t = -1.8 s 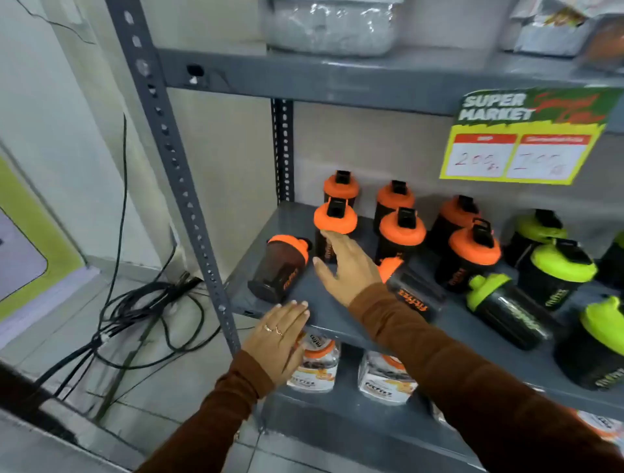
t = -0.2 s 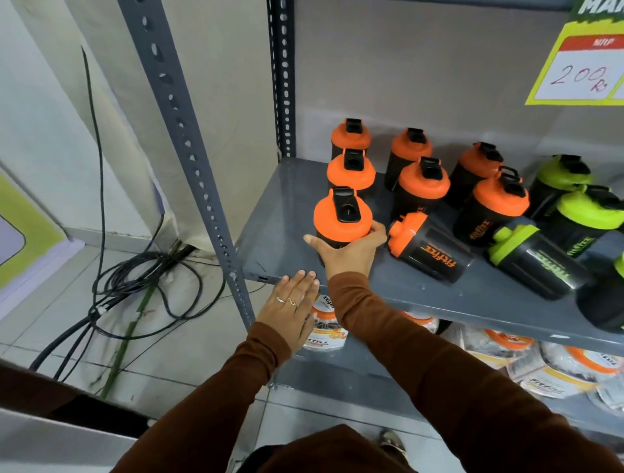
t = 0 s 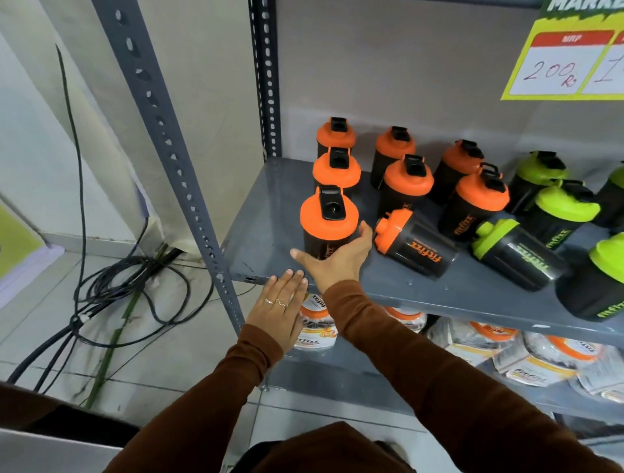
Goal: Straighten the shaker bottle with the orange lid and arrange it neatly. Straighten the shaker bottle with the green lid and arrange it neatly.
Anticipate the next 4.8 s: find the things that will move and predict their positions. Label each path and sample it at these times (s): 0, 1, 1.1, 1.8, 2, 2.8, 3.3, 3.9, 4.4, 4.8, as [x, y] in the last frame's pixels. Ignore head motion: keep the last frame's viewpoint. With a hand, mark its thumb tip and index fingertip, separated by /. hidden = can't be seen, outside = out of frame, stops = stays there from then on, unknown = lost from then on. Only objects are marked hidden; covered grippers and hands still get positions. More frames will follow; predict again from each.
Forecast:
black shaker bottle with orange lid: [329, 225] [313, 228] stops
black shaker bottle with orange lid: [415, 244] [428, 240] [428, 240] [433, 239] stops
black shaker bottle with green lid: [518, 254] [518, 254] [518, 254] [515, 245] [515, 250] [552, 263] stops
black shaker bottle with orange lid: hidden outside outside outside outside outside outside outside [522, 272] [488, 261]
left hand: [297, 311]/[298, 279] [388, 289]/[366, 287] [388, 290]/[365, 287] [395, 291]/[365, 293] [402, 296]/[368, 294] [485, 322]/[443, 309] [497, 310]/[451, 306] [498, 310]/[457, 305] [411, 305]/[396, 287] [407, 304]/[394, 289]
right hand: [293, 253]/[357, 224] [401, 262]/[448, 235] [399, 263]/[447, 238] [498, 271]/[534, 223] [506, 278]/[536, 234] [567, 314]/[583, 303] outside outside [493, 300]/[523, 261] [464, 285]/[498, 262]

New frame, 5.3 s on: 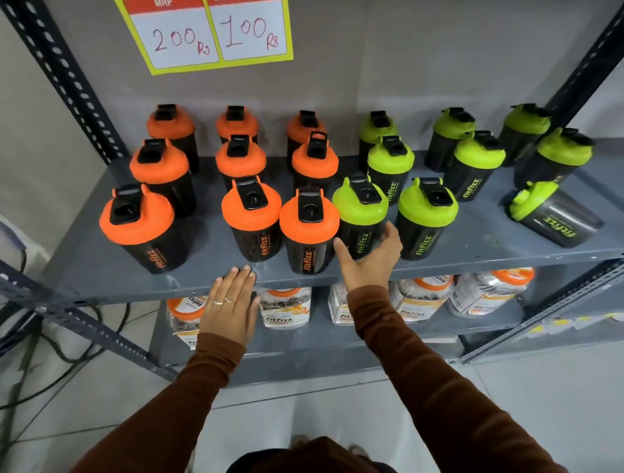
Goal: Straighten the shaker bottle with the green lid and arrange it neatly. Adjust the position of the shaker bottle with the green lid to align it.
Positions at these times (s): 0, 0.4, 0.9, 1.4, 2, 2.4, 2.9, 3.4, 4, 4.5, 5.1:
black shaker bottle with green lid: [360, 215] [366, 221] [399, 247] [511, 227] [494, 207] [494, 207] [494, 207] [494, 207] [501, 208] [507, 211] [508, 211]
black shaker bottle with green lid: [555, 214] [555, 214] [555, 214] [555, 214] [555, 214] [543, 207] [557, 197] [566, 200] [571, 203] [570, 207] [565, 209]
left hand: [255, 289]/[245, 280] [256, 298]/[245, 279] [272, 306]/[257, 280] [384, 282]/[359, 259] [401, 260]/[367, 255] [411, 262]/[368, 259] [413, 262]/[367, 261] [512, 269]/[478, 228] [516, 242]/[473, 215] [519, 248]/[478, 222] [518, 245]/[480, 221]
right hand: [332, 243]/[380, 227] [340, 244]/[385, 223] [363, 265]/[414, 246] [470, 231]/[514, 234] [514, 231]/[535, 214] [540, 223]/[565, 196] [545, 214]/[591, 189] [555, 221]/[605, 200] [566, 227]/[599, 212] [567, 231]/[596, 217] [571, 232]/outside

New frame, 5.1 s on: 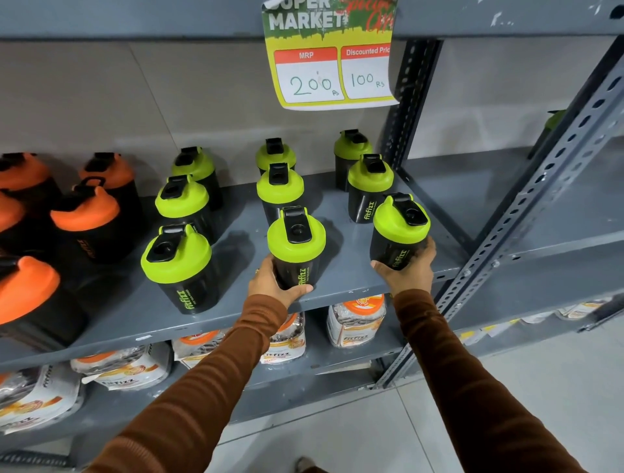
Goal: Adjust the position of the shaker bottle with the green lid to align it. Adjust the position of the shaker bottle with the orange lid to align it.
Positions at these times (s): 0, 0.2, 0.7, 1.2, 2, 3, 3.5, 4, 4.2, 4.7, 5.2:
black shaker bottle with orange lid: [31, 302] [31, 302] [31, 302] [31, 302] [31, 302] [31, 302] [31, 302] [65, 285] [65, 285] [68, 286] [67, 289]
left hand: [312, 283]/[283, 258] [316, 289]/[281, 251] [208, 289]/[151, 281] [214, 304]/[183, 278] [211, 306]/[184, 281] [197, 313]/[160, 280] outside [12, 321]/outside [4, 332]/outside outside outside
right hand: [375, 262]/[425, 237] [375, 259]/[433, 248] [271, 290]/[325, 248] [280, 282]/[322, 252] [280, 285]/[323, 251] [217, 322]/[258, 297] [13, 350]/[96, 282] [39, 333]/[112, 274] [37, 327]/[108, 275] [34, 337]/[103, 278] [32, 340]/[101, 282]

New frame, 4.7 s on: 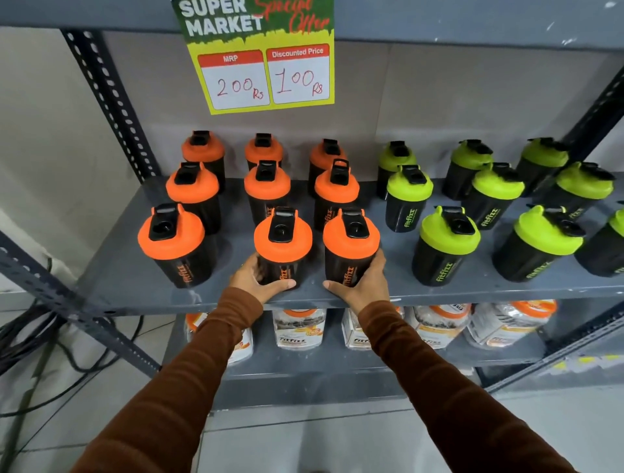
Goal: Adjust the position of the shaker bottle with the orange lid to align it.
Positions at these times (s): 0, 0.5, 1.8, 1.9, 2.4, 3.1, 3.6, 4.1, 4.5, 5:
black shaker bottle with orange lid: [176, 245] [176, 245] [176, 245] [176, 245] [176, 245] [193, 248] [193, 251] stops
left hand: [294, 285]/[273, 258] [293, 288]/[271, 261] [295, 291]/[270, 261] [302, 290]/[266, 253] [184, 275]/[165, 288] [205, 279]/[182, 254] [202, 288]/[184, 264] [199, 296]/[184, 268] stops
right hand: [326, 284]/[367, 245] [325, 287]/[364, 248] [327, 292]/[367, 248] [329, 293]/[372, 248] [227, 291]/[233, 278] [258, 280]/[312, 251] [251, 280]/[294, 256] [255, 289]/[293, 261] [254, 289]/[292, 262] [259, 294]/[295, 257]

